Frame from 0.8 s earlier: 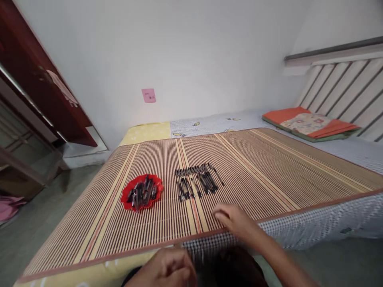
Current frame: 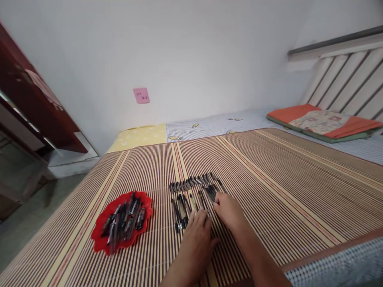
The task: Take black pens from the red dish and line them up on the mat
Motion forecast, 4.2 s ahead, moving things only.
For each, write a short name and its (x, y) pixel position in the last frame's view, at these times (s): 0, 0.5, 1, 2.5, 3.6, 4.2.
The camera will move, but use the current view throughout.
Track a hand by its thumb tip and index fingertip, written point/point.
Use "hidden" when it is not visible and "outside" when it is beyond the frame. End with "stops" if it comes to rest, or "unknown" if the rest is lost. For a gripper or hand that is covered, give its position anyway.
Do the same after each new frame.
black pen with clear barrel: hidden hidden hidden (190, 205) (218, 198) (183, 215)
left hand: (216, 238)/(216, 218) (216, 240)/(217, 216) (206, 232)/(212, 223) (181, 203)/(183, 200) (181, 205)/(183, 205) (180, 204)/(182, 207)
right hand: (216, 203)/(215, 204) (214, 206)/(214, 208) (211, 206)/(211, 210) (197, 214)/(198, 217) (223, 209)/(224, 211) (188, 226)/(188, 224)

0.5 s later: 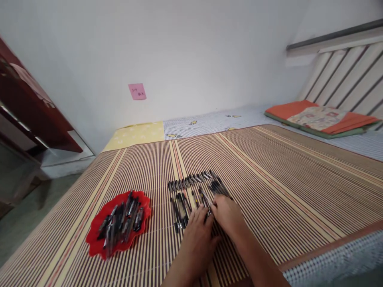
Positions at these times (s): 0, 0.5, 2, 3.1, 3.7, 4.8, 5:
black pen with clear barrel: hidden hidden (189, 205) (218, 197) (183, 215) (172, 216) (173, 217)
left hand: (217, 240)/(217, 215) (207, 232)/(212, 223) (180, 203)/(183, 200) (180, 205)/(183, 204) (179, 204)/(182, 207) (168, 203)/(172, 202) (168, 203)/(172, 202)
right hand: (214, 205)/(214, 206) (211, 204)/(211, 209) (197, 214)/(198, 216) (223, 208)/(224, 210) (188, 227)/(188, 224) (209, 209)/(209, 208) (207, 208)/(206, 207)

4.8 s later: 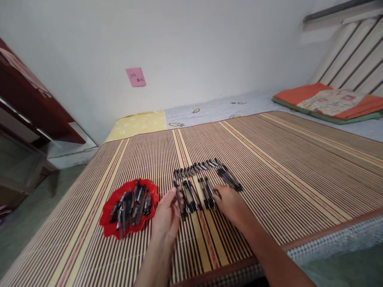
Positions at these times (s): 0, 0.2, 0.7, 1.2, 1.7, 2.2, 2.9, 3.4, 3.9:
black pen with clear barrel: (180, 201) (180, 201) (186, 207) (188, 208) (199, 200) (201, 202) (200, 215) (200, 220) (200, 208)
left hand: (175, 189)/(178, 187) (175, 189)/(179, 187) (186, 190)/(189, 192) (191, 192)/(191, 193) (204, 201)/(203, 202) (208, 201)/(202, 205) (207, 199)/(208, 208) (205, 200)/(207, 210) (204, 200)/(201, 211)
right hand: (215, 194)/(214, 193) (213, 193)/(211, 192) (214, 190)/(210, 191) (215, 190)/(213, 191) (205, 189)/(205, 193) (206, 192)/(205, 194) (208, 191)/(205, 191) (214, 182)/(211, 184) (205, 190)/(205, 194)

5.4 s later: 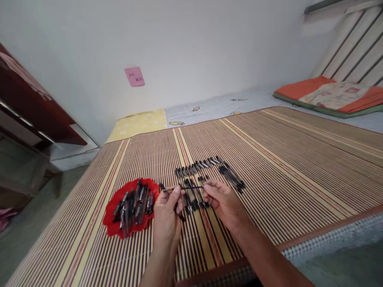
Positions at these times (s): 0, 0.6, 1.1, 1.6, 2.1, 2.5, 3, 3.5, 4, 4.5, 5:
black pen with clear barrel: (172, 201) (174, 201) (183, 203) (178, 203) (182, 203) (187, 206) (203, 202) (211, 201) (218, 206) (228, 184) (218, 187)
thin black pen refill: (189, 188) (189, 189) (198, 186) (233, 182) (220, 187) hidden hidden hidden hidden hidden hidden
left hand: (180, 186)/(178, 189) (181, 187)/(180, 188) (190, 191)/(187, 189) (172, 188)/(179, 187) (175, 189)/(184, 187) (179, 190)/(189, 188) (203, 198)/(208, 195) (207, 199)/(207, 203) (210, 209)/(219, 208) (191, 192)/(192, 187) (191, 192)/(194, 190)
right hand: (204, 186)/(205, 186) (202, 187)/(202, 190) (206, 184)/(203, 182) (227, 182)/(224, 178) (231, 191)/(220, 192) (221, 189)/(214, 188) (223, 186)/(217, 186) (220, 191)/(213, 188) (217, 199)/(215, 201) (228, 184)/(231, 187) (223, 191)/(224, 195)

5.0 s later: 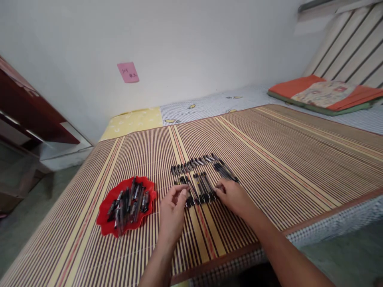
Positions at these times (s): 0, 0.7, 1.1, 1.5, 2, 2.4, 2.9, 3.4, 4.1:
black pen with clear barrel: (210, 183) (202, 178) stops
black pen with clear barrel: (222, 173) (223, 177) (217, 179) (215, 178) (192, 185) (188, 190) (196, 199) stops
left hand: (186, 189)/(189, 187) (184, 188)/(187, 187) (183, 188)/(186, 186) (184, 187)/(186, 186) (189, 189)/(189, 185) (191, 191)/(191, 192) (197, 196)/(202, 207) (203, 198)/(198, 204) (201, 198)/(200, 206)
right hand: (217, 188)/(218, 191) (230, 183)/(231, 185) (222, 188)/(222, 188) (221, 188)/(218, 185) (198, 200)/(197, 194) (200, 185)/(199, 188) (201, 185)/(199, 187) (201, 189)/(199, 191) (203, 185)/(201, 187)

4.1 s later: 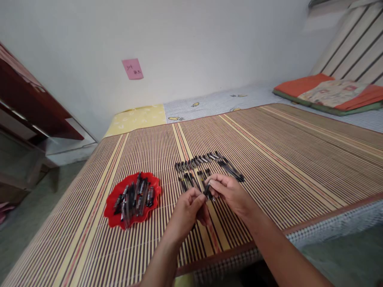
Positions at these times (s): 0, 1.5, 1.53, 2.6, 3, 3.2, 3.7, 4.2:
black pen with clear barrel: (203, 196) (177, 195) (177, 195) (174, 195) (173, 195) (173, 195) (176, 195) (183, 197)
thin black pen refill: hidden (199, 181) (198, 181) (199, 181) (197, 182) (197, 183) (199, 192) (222, 181)
left hand: (207, 193)/(205, 202) (188, 183)/(186, 185) (186, 183)/(185, 186) (185, 182)/(183, 186) (183, 182)/(181, 186) (183, 182)/(181, 186) (186, 182)/(185, 185) (182, 181)/(190, 182)
right hand: (209, 181)/(206, 183) (213, 175)/(212, 176) (212, 175)/(211, 176) (213, 174)/(214, 173) (211, 179)/(209, 178) (211, 182)/(208, 180) (211, 197)/(209, 200) (228, 187)/(232, 192)

